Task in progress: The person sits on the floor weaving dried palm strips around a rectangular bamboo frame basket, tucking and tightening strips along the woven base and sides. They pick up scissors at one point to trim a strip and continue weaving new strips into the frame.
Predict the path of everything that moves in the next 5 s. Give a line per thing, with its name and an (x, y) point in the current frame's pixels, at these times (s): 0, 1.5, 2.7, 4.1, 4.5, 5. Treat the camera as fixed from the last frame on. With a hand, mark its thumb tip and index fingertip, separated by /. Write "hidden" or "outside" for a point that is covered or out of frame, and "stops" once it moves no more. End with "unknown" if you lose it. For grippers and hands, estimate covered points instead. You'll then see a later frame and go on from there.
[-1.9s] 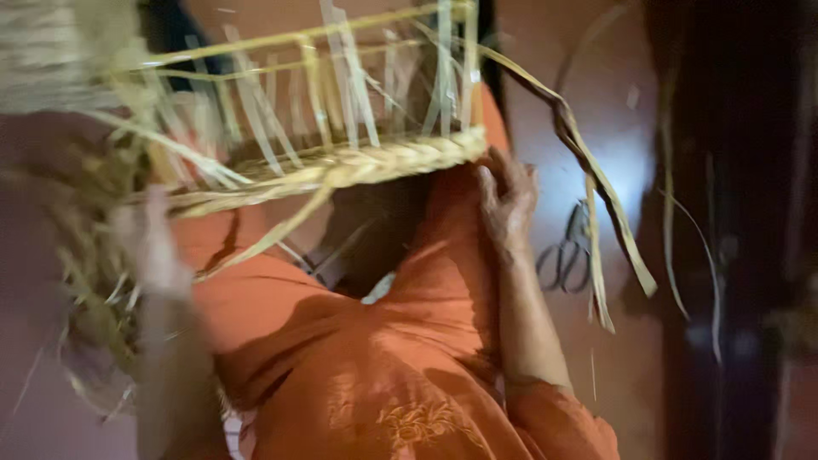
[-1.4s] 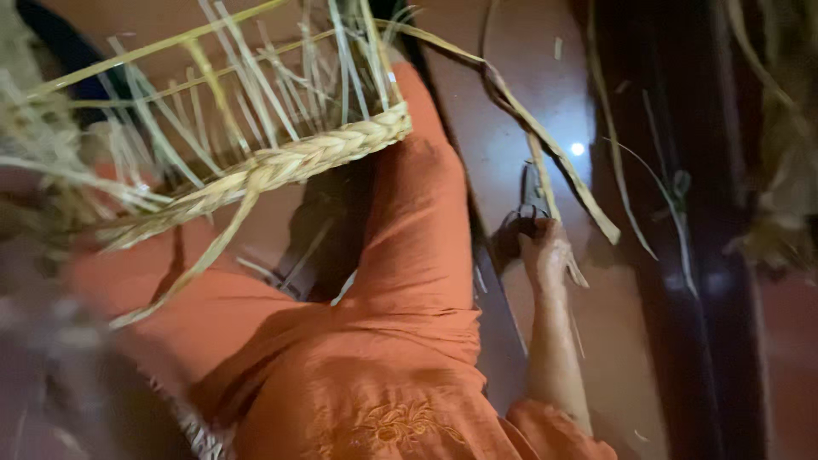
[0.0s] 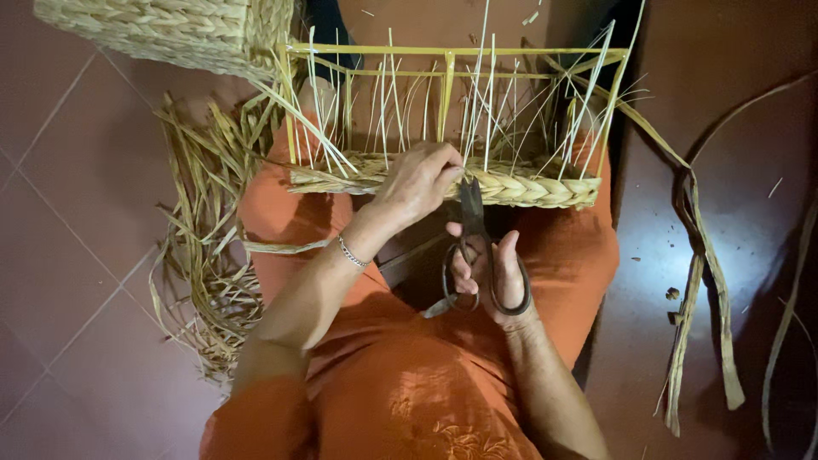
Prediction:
rectangular basket frame with woven base: (447, 134) (447, 134) (447, 134) (466, 127) stops
black scissors: (478, 249) (475, 244) (681, 292) (654, 289) stops
left hand: (461, 170)/(454, 168) (461, 181)/(454, 175) (368, 182)/(361, 170) (412, 193)/(417, 179) (443, 153)/(433, 154) (414, 164)/(420, 171)
right hand: (520, 233)/(449, 227) (519, 223)/(442, 220) (664, 277)/(684, 271) (467, 173)/(457, 160) (468, 172)/(459, 164) (460, 163)/(456, 153)

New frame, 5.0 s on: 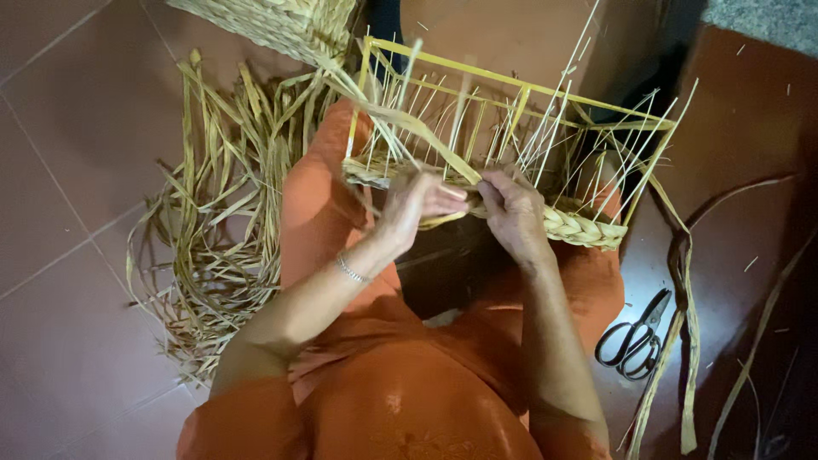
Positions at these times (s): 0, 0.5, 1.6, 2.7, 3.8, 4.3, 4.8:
left hand: (438, 177)/(441, 184) (426, 185)/(431, 162) (427, 217)/(421, 197) (450, 171)/(447, 168) (423, 181)/(424, 177) (403, 189)/(387, 190) (383, 177)/(351, 174)
right hand: (481, 185)/(480, 175) (466, 195)/(467, 180) (475, 183)/(465, 163) (473, 187)/(470, 179) (458, 182)/(463, 174) (472, 184)/(472, 174) (606, 242)/(615, 231)

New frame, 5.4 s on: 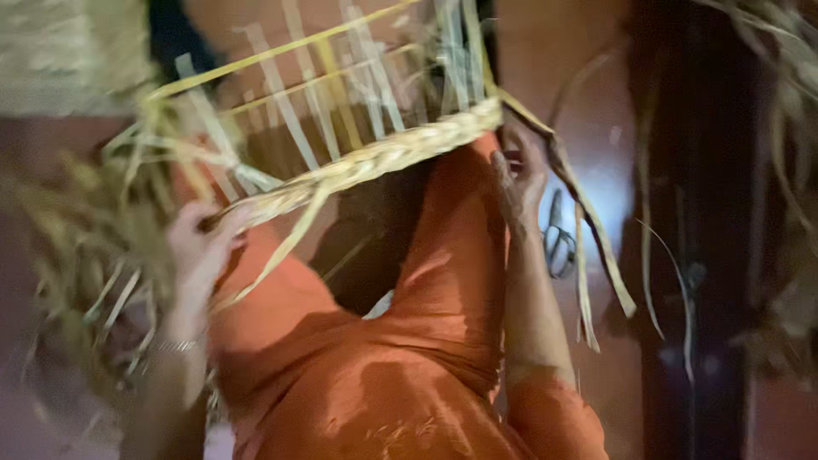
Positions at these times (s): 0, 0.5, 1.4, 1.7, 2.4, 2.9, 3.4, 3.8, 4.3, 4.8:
rectangular basket frame with woven base: (332, 121) (316, 113) (360, 118) (360, 118) (360, 118) (360, 118) (360, 117) (361, 116) (369, 115) (369, 116)
long dried palm strip: (555, 141) (546, 144) (423, 185) (400, 196) outside (172, 277) (200, 269) (207, 264) (213, 258) (212, 258)
left hand: (242, 209)/(229, 213) (222, 207)/(207, 209) (313, 310)/(292, 257) (352, 283)/(351, 247) outside (351, 235)/(339, 213) (345, 196)/(335, 180) (362, 182)/(354, 170) (368, 183)/(366, 179) (350, 239)/(339, 235)
right hand: (499, 143)/(515, 120) (612, 250)/(616, 255) (389, 313)/(336, 310) (377, 322)/(321, 318) (295, 338)/(291, 329) (369, 223)/(371, 228) (375, 168)/(371, 151) (383, 179)/(382, 173) (382, 167)/(379, 163) (371, 158)/(352, 143)

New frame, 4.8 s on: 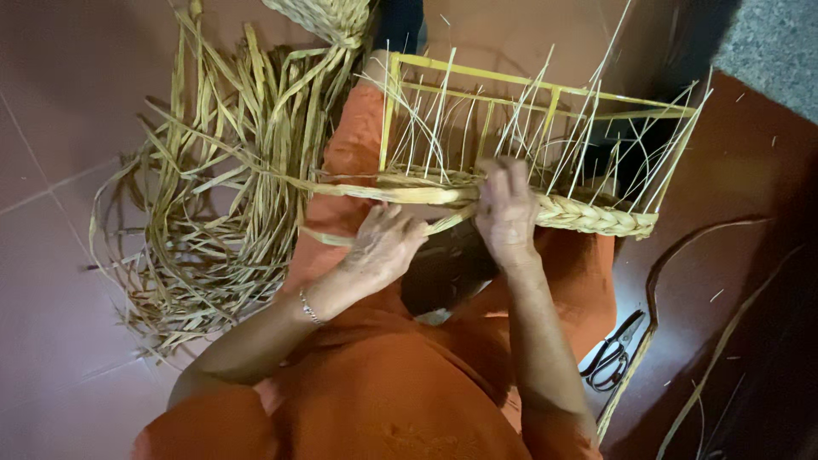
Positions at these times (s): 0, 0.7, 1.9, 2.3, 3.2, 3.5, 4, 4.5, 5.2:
long dried palm strip: (326, 189) (319, 189) (326, 197) (315, 190) (301, 176) (308, 174) (408, 197) (341, 155) (327, 188)
left hand: (423, 237)/(416, 229) (435, 196)/(444, 184) (432, 208)/(444, 214) (406, 185)/(404, 161) (371, 188)/(358, 172) (408, 241)/(401, 218) (415, 174)/(406, 159) (438, 172)/(438, 157) (430, 201)/(428, 173)
right hand: (488, 184)/(485, 163) (479, 194)/(478, 182) (466, 187)/(465, 176) (456, 192)/(456, 181) (463, 174)/(485, 158) (468, 184)/(456, 169) (461, 195)/(457, 180) (464, 189)/(463, 180) (453, 188)/(446, 183)

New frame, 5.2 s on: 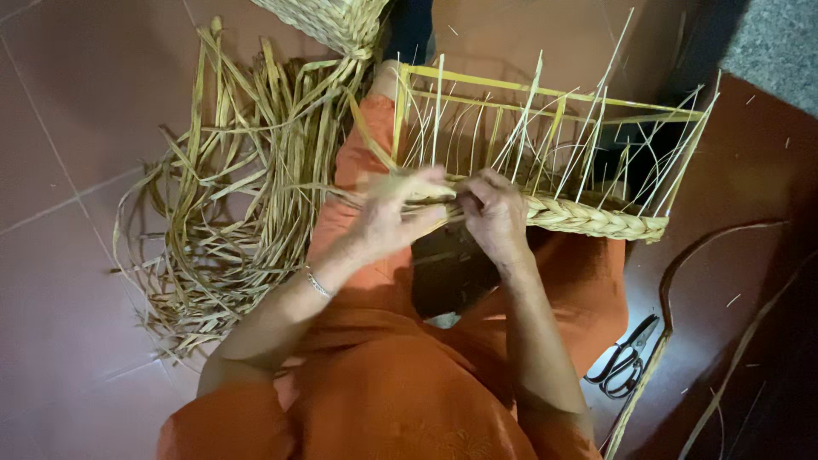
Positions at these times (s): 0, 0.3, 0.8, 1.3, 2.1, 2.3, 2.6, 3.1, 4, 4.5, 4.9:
long dried palm strip: (339, 194) (317, 187) (313, 221) (322, 216) (343, 117) (339, 127) (332, 116) (324, 178) (394, 196) (311, 178) (297, 178)
left hand: (439, 206)/(437, 178) (407, 193)/(401, 180) (401, 205)/(395, 209) (430, 236)/(421, 202) (426, 205)/(436, 190) (421, 188)/(425, 184) (443, 163)/(440, 159) (405, 195)/(432, 200) (394, 190)/(384, 196) (403, 237)/(392, 223) (392, 184)/(385, 169)
right hand: (462, 193)/(455, 188) (455, 194)/(459, 184) (468, 184)/(471, 185) (468, 177)/(465, 165) (457, 193)/(456, 183) (461, 193)/(463, 186) (464, 190)/(466, 182) (451, 194)/(450, 181) (447, 183)/(455, 183) (443, 181)/(439, 167) (443, 199)/(437, 180)

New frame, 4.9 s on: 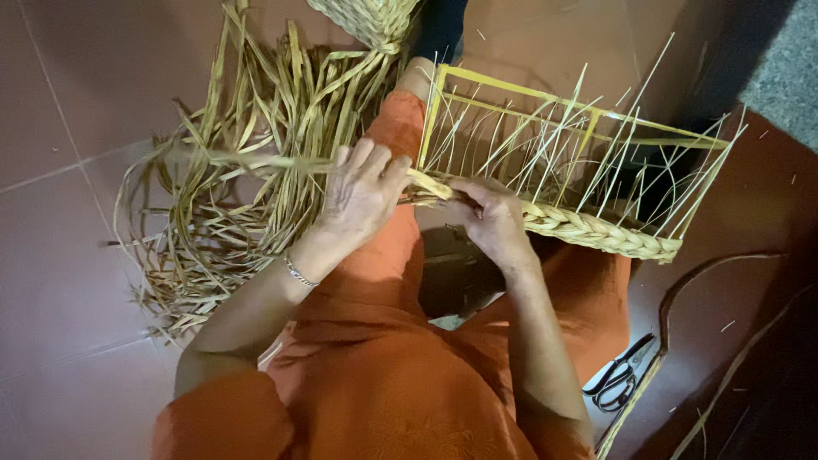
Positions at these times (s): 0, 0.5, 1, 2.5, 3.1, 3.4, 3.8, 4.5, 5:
long dried palm strip: (313, 166) (350, 163) (338, 174) (326, 200) (328, 200) (334, 216) (330, 217) (337, 216) (354, 213)
left hand: (408, 181)/(402, 166) (445, 165)/(444, 159) (421, 179)/(433, 191) (406, 200)/(406, 187) (429, 179)/(432, 174) (435, 170)/(440, 156) (438, 150)/(444, 137) (394, 153)/(383, 181) (337, 137)/(338, 148)
right hand: (456, 201)/(452, 181) (466, 192)/(467, 184) (459, 183)/(458, 177) (450, 196)/(442, 181) (452, 183)/(457, 174) (455, 179)/(459, 158) (432, 181)/(440, 173) (556, 227)/(561, 244) (506, 238)/(514, 225)

